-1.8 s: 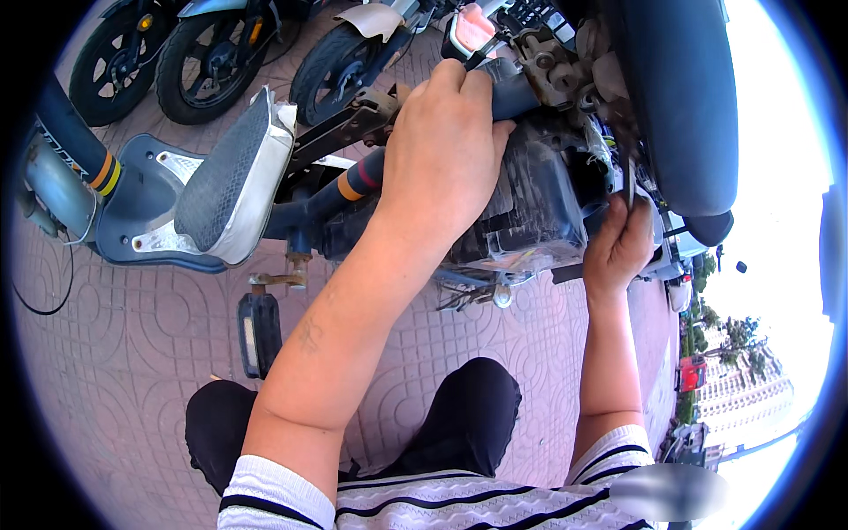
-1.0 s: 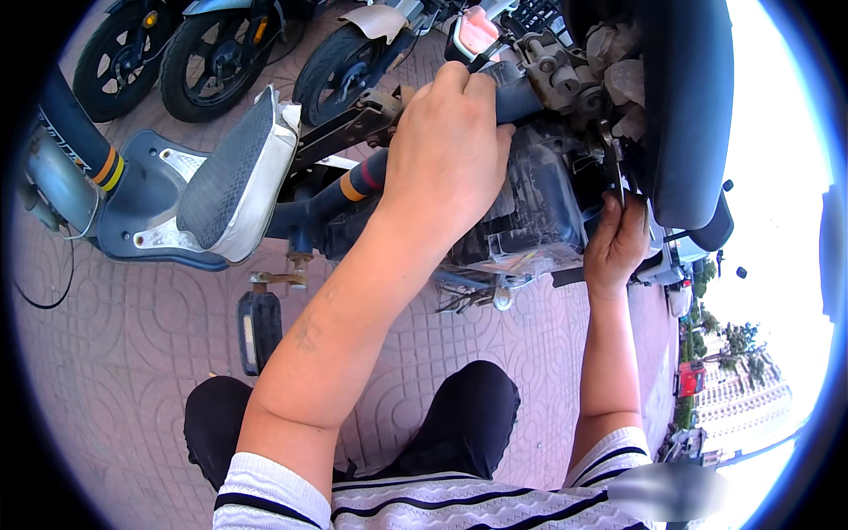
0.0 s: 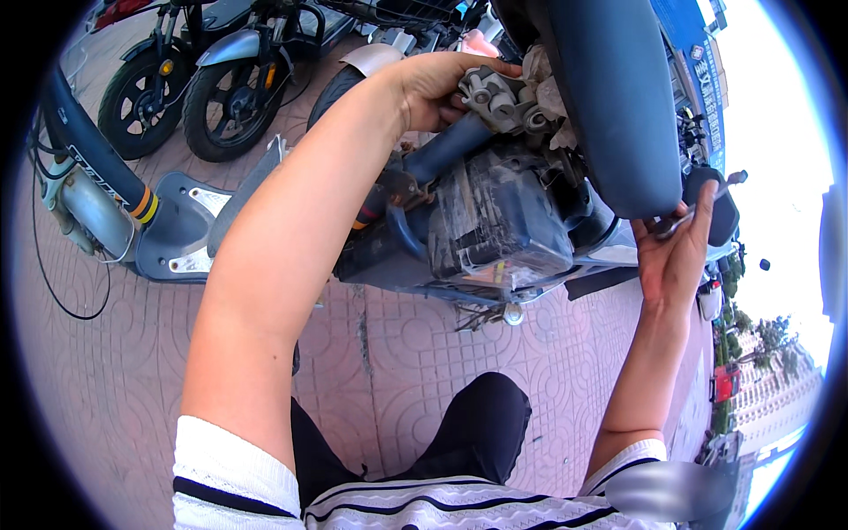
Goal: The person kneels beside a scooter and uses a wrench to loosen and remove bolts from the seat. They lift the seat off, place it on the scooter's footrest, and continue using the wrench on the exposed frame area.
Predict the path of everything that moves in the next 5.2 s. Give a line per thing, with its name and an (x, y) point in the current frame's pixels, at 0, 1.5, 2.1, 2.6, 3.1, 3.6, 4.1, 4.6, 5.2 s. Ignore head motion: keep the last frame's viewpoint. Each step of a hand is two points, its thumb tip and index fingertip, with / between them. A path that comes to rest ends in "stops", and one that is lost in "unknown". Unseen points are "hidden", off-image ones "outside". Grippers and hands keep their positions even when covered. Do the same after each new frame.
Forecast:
black scooter seat: (610, 99) (575, 85) (603, 94) (597, 109) (606, 98) (589, 98) (562, 103) (518, 126) (558, 106)
open-ended steel wrench: (698, 207) (730, 157) hidden hidden hidden hidden hidden hidden (666, 189)
small metal bolt and clamp parts: hidden hidden hidden hidden hidden hidden hidden (411, 374) (364, 308)
left hand: (509, 68)/(509, 82) (518, 67)/(515, 80) (516, 65)/(521, 76) (508, 42)/(519, 63) (412, 40)/(427, 68) (522, 138)/(508, 153) (527, 148)/(513, 152) (453, 360)/(455, 359) (456, 425)/(457, 437)
right hand: (711, 187)/(671, 188) (720, 131)/(695, 127) (704, 150)/(679, 140) (698, 159)/(673, 152) (687, 152)/(668, 147) (692, 157)/(664, 156) (713, 130)/(686, 131) (703, 180)/(673, 173) (641, 197)/(622, 196)

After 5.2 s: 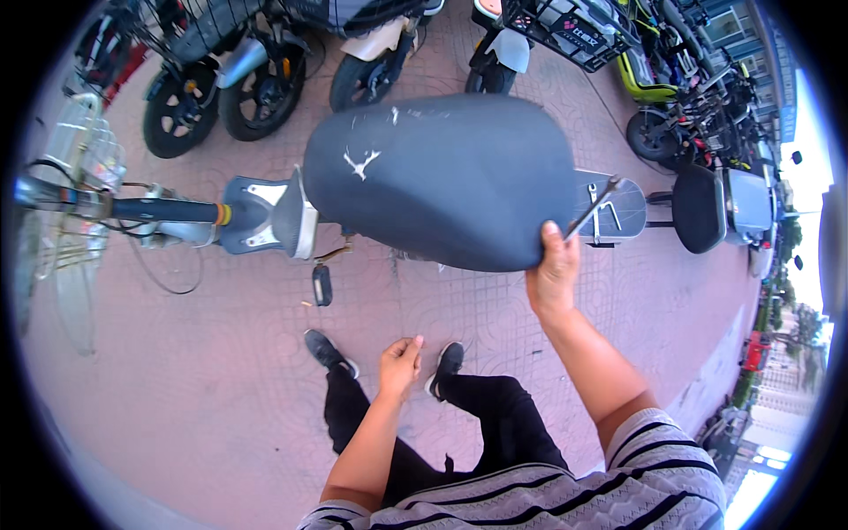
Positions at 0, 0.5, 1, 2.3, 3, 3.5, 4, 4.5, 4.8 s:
black scooter seat: (444, 179) (430, 174) (502, 117) (511, 178) (508, 175) (505, 187) (507, 187) (570, 159) (541, 179)
open-ended steel wrench: (590, 212) (560, 199) (656, 138) (473, 373) (451, 327) (416, 335) (419, 364) (624, 251) (616, 219)
small metal bolt and clamp parts: (343, 288) (292, 264) hidden (345, 143) hidden hidden hidden hidden hidden
left hand: (417, 337)/(419, 344) (267, 200)/(301, 216) (307, 42)/(353, 83) (365, 96)/(374, 118) (533, 115)/(482, 119) (526, 139)/(492, 132) (527, 175)/(501, 153) (572, 143)/(542, 131) (533, 171)/(504, 166)
right hand: (548, 222)/(545, 208) (531, 192)/(509, 192) (638, 138)/(606, 144) (532, 321)/(552, 310) (494, 310)/(509, 297) (454, 319)/(465, 306) (450, 329)/(452, 311) (614, 267)/(615, 286) (610, 235)/(599, 248)

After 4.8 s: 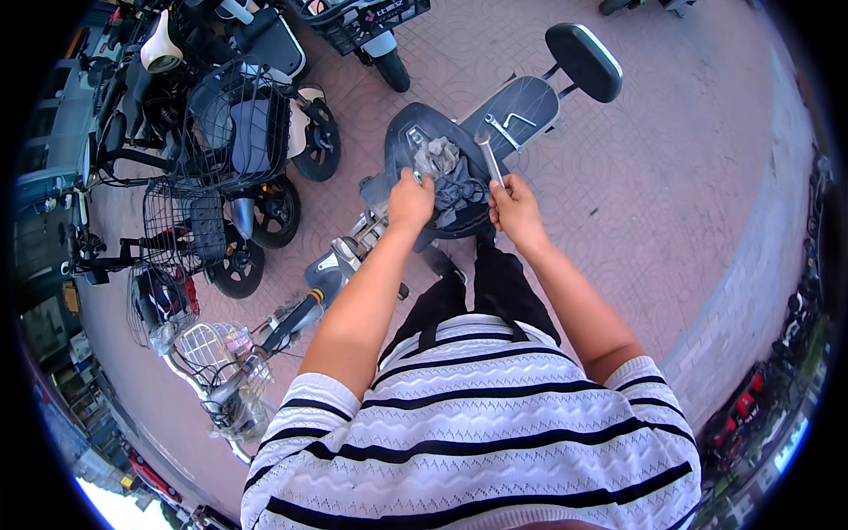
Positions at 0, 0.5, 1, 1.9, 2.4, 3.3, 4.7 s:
black scooter seat: (440, 166) (458, 176) (461, 171) (423, 154) (442, 160) stops
open-ended steel wrench: (492, 163) (487, 155) (517, 166) (457, 125) (488, 137) (453, 183) (451, 188)
left hand: (429, 171)/(415, 178) (450, 175)/(434, 180) (452, 179)/(435, 187) (423, 164)/(421, 176) (425, 160)/(425, 179) (434, 151)/(427, 176) (420, 209)/(432, 211)
right hand: (491, 181)/(493, 191) (494, 184)/(495, 189) (500, 185)/(520, 175) (468, 143)/(470, 142) (503, 159)/(499, 161) (466, 201)/(468, 200) (462, 213)/(472, 214)

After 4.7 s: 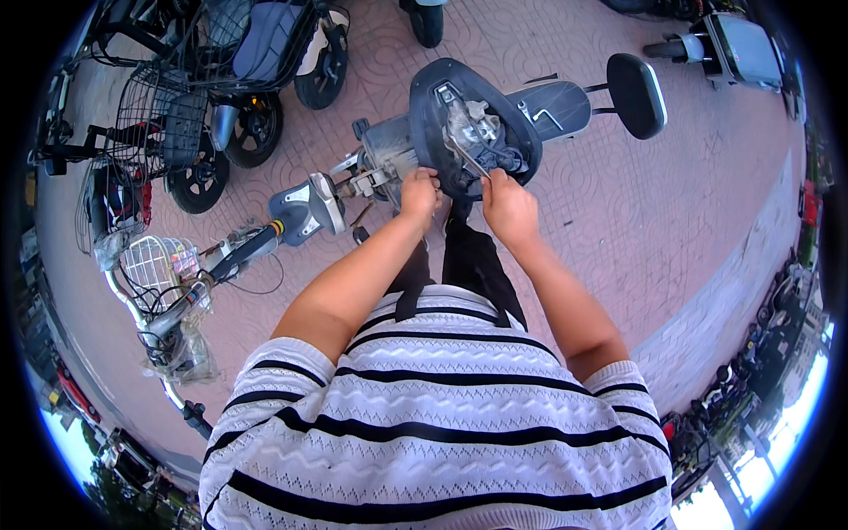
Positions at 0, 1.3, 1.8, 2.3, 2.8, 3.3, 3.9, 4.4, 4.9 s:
open-ended steel wrench: (472, 160) (465, 124) (476, 126) (433, 187) (410, 224) (386, 237) (337, 258) (311, 287) (314, 332)
small metal bolt and clamp parts: hidden hidden hidden (427, 216) (392, 245) (387, 266) (343, 286) (317, 307) hidden
left hand: (422, 170)/(434, 175) (453, 204)/(451, 206) (440, 207)/(440, 211) (414, 181)/(435, 193) (393, 207)/(407, 217) (380, 216)/(399, 230) (324, 248)/(343, 253) (298, 281)/(315, 281) (312, 319)/(325, 327)
right hand: (475, 189)/(484, 192) (494, 129)/(494, 119) (495, 129)/(501, 117) (452, 200)/(452, 180) (417, 242)/(427, 239) (398, 251)/(397, 228) (392, 213)/(381, 179) (483, 168)/(489, 151) (519, 170)/(538, 152)

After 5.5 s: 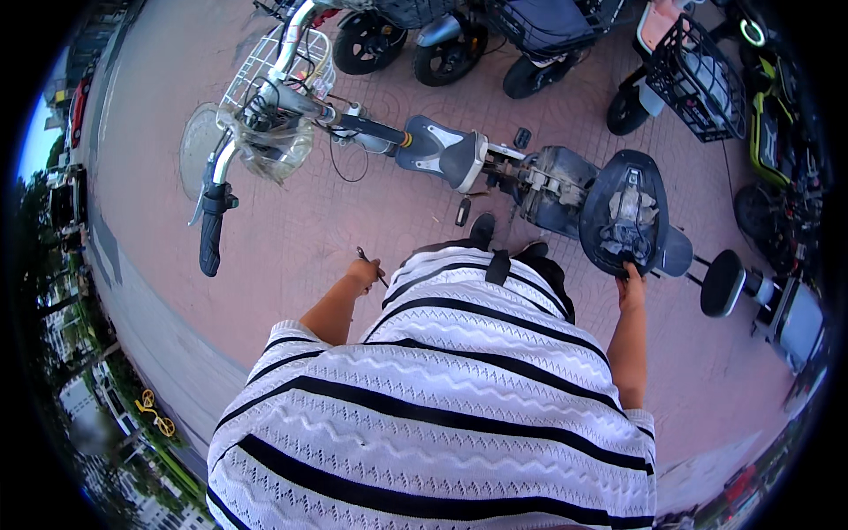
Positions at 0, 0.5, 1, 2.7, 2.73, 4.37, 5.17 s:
black scooter seat: (625, 215) (624, 205) (636, 97) (259, 44) (257, 58) (291, 68) (291, 68)
open-ended steel wrench: (372, 266) (353, 298) (207, 264) (209, 128) (207, 128) (550, 368) (709, 344)
white wire basket lid: (281, 69) (281, 69) (281, 69) (324, 50) (318, 58) (289, 62) (289, 62)
left hand: (377, 260)/(383, 277) (350, 281)/(355, 296) (203, 245)/(214, 248) (214, 135)/(214, 142) (215, 136)/(215, 143) (426, 256)/(409, 258) (440, 285)/(433, 294)
right hand: (624, 261)/(630, 260) (631, 257)/(627, 253) (633, 183)/(623, 162) (226, 4)/(244, 10) (229, 3)/(243, 12) (544, 362)/(540, 363) (702, 330)/(695, 328)

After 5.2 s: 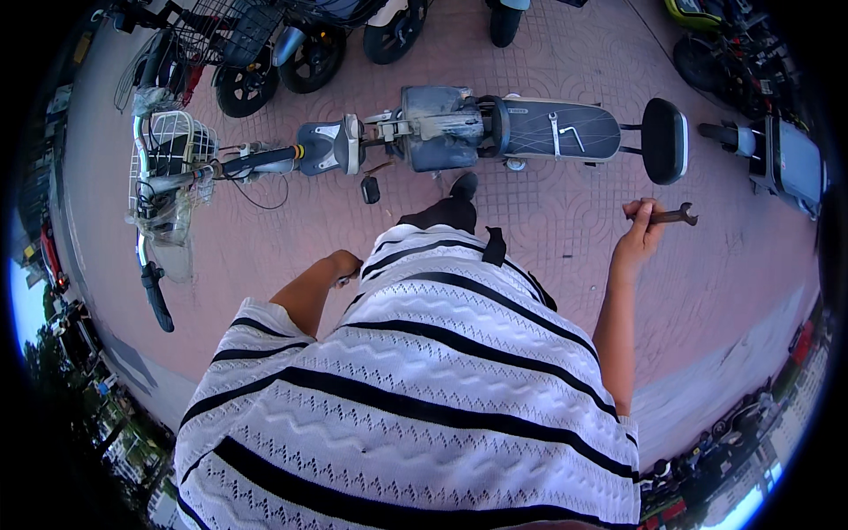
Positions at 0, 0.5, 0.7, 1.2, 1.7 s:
open-ended steel wrench: (662, 216) (590, 244) (610, 261) (642, 293) hidden
small metal bolt and clamp parts: (344, 280) (395, 295) (429, 307) (487, 318) (545, 273)
left hand: (362, 267)/(357, 278) (404, 275)/(408, 286) (434, 291)/(439, 301) (501, 306)/(497, 318) (558, 263)/(553, 272)
right hand: (644, 202)/(636, 203) (593, 258)/(590, 263) (604, 287)/(604, 290) (631, 307)/(633, 307) (667, 262)/(664, 267)

